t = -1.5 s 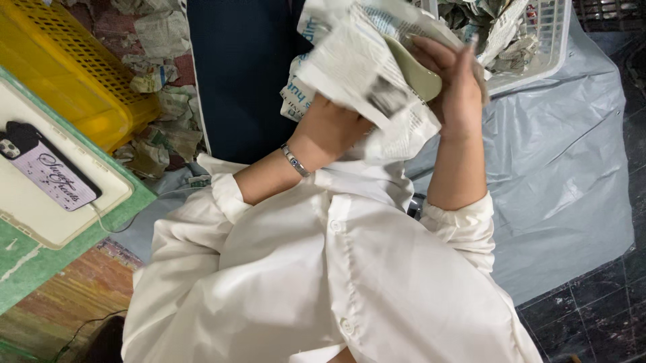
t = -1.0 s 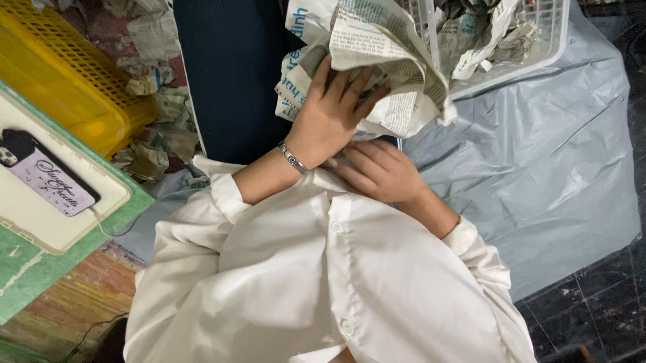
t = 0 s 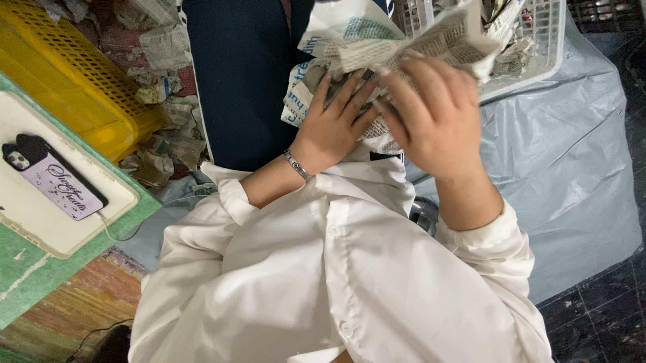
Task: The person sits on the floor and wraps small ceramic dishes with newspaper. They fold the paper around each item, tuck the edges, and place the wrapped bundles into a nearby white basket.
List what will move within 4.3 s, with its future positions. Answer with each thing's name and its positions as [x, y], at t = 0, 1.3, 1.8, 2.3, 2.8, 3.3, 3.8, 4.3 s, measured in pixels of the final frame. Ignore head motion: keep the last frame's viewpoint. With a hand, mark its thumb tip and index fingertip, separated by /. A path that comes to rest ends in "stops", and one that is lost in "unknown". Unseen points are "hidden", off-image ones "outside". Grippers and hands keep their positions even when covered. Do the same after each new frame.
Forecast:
newspaper sheet with blue headline lettering: [378, 63] [370, 85] [375, 89] [367, 92] [370, 91] [366, 89] [360, 90] [356, 101]
left hand: [366, 126]/[381, 99] [359, 145]/[378, 103] [359, 144]/[374, 102] [358, 144]/[371, 105] [358, 148]/[374, 112] [355, 147]/[379, 112] [348, 147]/[372, 126] [349, 151]/[361, 133]
right hand: [383, 101]/[394, 67] [415, 119]/[444, 96] [433, 110]/[460, 92] [438, 144]/[491, 97] [436, 79]/[432, 76] [429, 63]/[418, 32] [389, 73]/[365, 66] [381, 96]/[362, 79]

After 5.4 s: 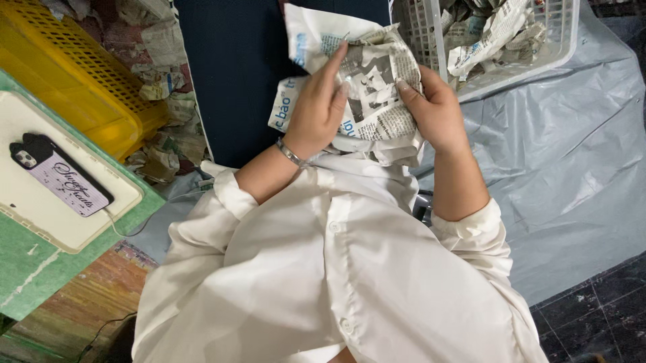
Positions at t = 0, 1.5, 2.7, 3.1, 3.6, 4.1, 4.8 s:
left hand: [352, 88]/[342, 42] [383, 153]/[395, 73] [363, 134]/[392, 70] [370, 147]/[394, 106] [374, 128]/[380, 107] [319, 153]/[342, 120] [365, 123]/[348, 119]
right hand: [401, 84]/[401, 65] [395, 97]/[431, 67] [378, 126]/[399, 95] [395, 119]/[404, 113] [377, 143]/[383, 124] [398, 122]/[384, 109] [377, 146]/[380, 109]

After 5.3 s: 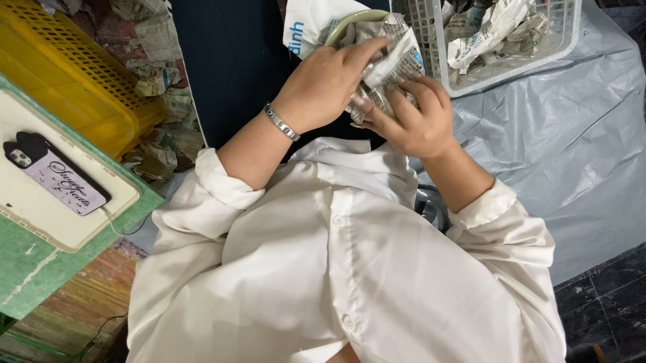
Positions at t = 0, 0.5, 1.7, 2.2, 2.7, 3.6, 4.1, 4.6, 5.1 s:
pale green ceramic bowl: [363, 45] [366, 43] [371, 54] [372, 54] [369, 69] [356, 65] [349, 63] [357, 57] [355, 64]
newspaper sheet with blue headline lettering: [368, 61] [366, 60] [375, 73] [372, 70] [369, 86] [374, 84] [340, 75] [353, 69] [351, 69]
left hand: [360, 75]/[383, 34] [346, 84]/[339, 38] [349, 93]/[375, 57] [359, 51]/outside [355, 65]/[363, 34] [362, 63]/[386, 23] [283, 107]/[257, 66] [334, 138]/[338, 89] [344, 124]/[330, 108]
right hand: [362, 118]/[368, 99] [373, 119]/[381, 101] [373, 135]/[378, 112] [357, 130]/[367, 117] [358, 136]/[356, 122] [348, 134]/[355, 120] [351, 139]/[357, 120] [358, 136]/[364, 116] [347, 148]/[355, 103]

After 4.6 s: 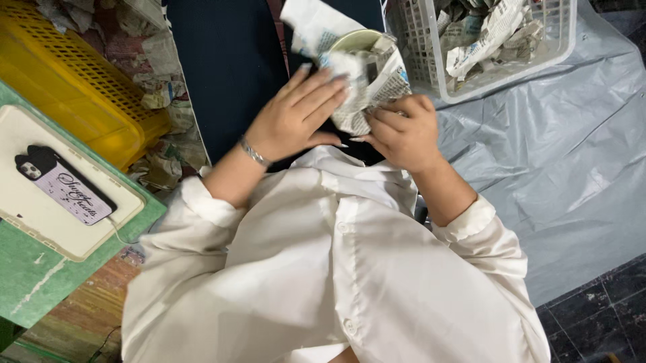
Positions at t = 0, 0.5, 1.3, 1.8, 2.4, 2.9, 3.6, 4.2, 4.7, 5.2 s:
pale green ceramic bowl: [359, 61] [357, 67] [347, 98] hidden hidden hidden hidden hidden hidden hidden
newspaper sheet with blue headline lettering: [355, 73] [353, 72] [345, 94] [362, 88] [357, 83] [363, 88] [364, 85] [371, 90] [369, 97] [373, 92]
left hand: [338, 140]/[341, 92] [347, 125]/[334, 110] [306, 41]/[289, 55] [352, 66]/[353, 57] [352, 62]/outside [351, 78]/[364, 68] [345, 74]/[373, 49] [364, 83]/[392, 70] [363, 58]/[380, 41] [356, 59]/[370, 34]
right hand: [361, 137]/[367, 118] [351, 149]/[359, 105] [343, 158]/[340, 127] [344, 155]/[340, 129] [343, 157]/[340, 125] [346, 158]/[337, 127] [331, 132]/[341, 123] [342, 118]/[347, 116] [368, 168]/[383, 135] [354, 127]/[347, 119]

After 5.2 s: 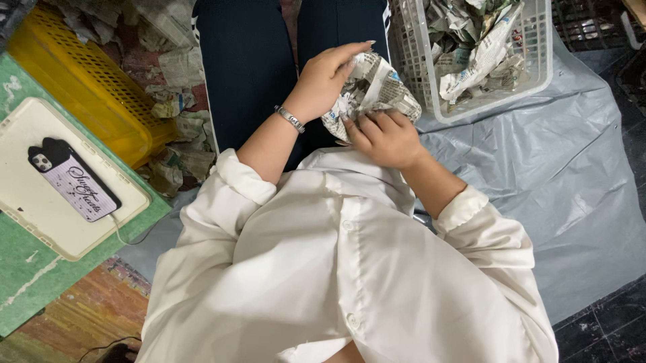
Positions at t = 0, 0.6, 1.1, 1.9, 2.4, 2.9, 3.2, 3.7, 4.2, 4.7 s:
newspaper sheet with blue headline lettering: [370, 96] [348, 119] [344, 134] [338, 139] [339, 148] [337, 144] [321, 117] hidden hidden hidden
left hand: [355, 67]/[368, 45] [326, 87]/[323, 61] [319, 103]/[325, 119] [318, 114]/[327, 126] [324, 115]/[338, 117] [321, 106]/[316, 135] [293, 63]/[324, 69] outside outside outside
right hand: [353, 128]/[347, 120] [390, 114]/[377, 112] [389, 122]/[374, 118] [372, 136]/[361, 122] [367, 133]/[359, 133] [361, 142]/[349, 131] [373, 107]/[349, 94] outside outside outside

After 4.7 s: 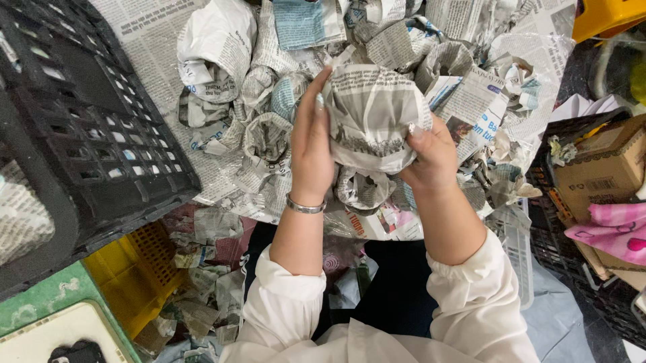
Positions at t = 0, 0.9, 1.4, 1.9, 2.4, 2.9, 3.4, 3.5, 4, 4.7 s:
newspaper sheet with blue headline lettering: [376, 117] [440, 41] [461, 16] [461, 16] [461, 16] [461, 16] [461, 16] [461, 16] [461, 16] hidden
round white ceramic lid: [363, 109] [363, 109] [363, 109] [363, 109] [363, 82] [257, 96] [248, 101] [253, 100] [299, 162] [303, 185]
folded blue-tinted newspaper sheet: [308, 22] [308, 22] [308, 22] [308, 22] [308, 22] [383, 32] [466, 43] [481, 66] [423, 133] [359, 134]
left hand: [317, 108]/[322, 74] [292, 99]/[310, 86] [294, 98]/[313, 84] [271, 103]/[290, 86] [312, 97]/[300, 77] [248, 112]/[244, 89] [239, 116]/[236, 95] [244, 119]/[239, 97] [268, 164]/[300, 127] [272, 170]/[310, 159]

